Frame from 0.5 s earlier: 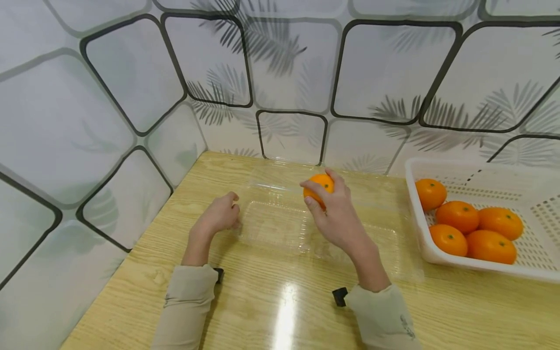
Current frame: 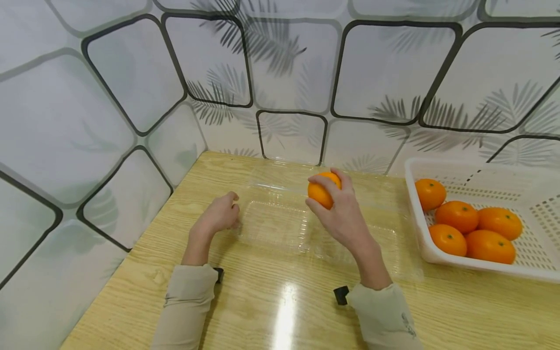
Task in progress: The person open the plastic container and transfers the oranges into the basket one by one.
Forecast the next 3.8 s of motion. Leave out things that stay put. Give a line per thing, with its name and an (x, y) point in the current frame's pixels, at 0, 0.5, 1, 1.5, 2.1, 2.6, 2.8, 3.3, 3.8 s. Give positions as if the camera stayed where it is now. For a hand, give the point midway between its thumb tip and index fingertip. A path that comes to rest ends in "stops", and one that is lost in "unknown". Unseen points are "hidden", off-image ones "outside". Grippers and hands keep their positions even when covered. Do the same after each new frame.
orange: (325, 191) (335, 186) (356, 186) (363, 186) (366, 186) (401, 196) (416, 199) (454, 206) (491, 209)
right hand: (309, 191) (315, 189) (338, 191) (346, 185) (347, 189) (380, 203) (394, 205) (433, 209) (471, 206)

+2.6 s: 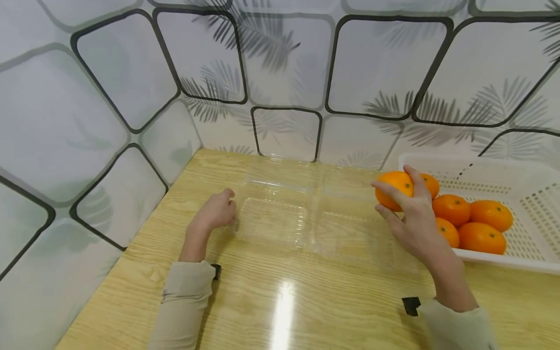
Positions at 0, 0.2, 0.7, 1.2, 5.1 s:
orange: (395, 191) (409, 194) (446, 200) (482, 202) hidden
right hand: (374, 198) (388, 200) (426, 203) (463, 200) unknown

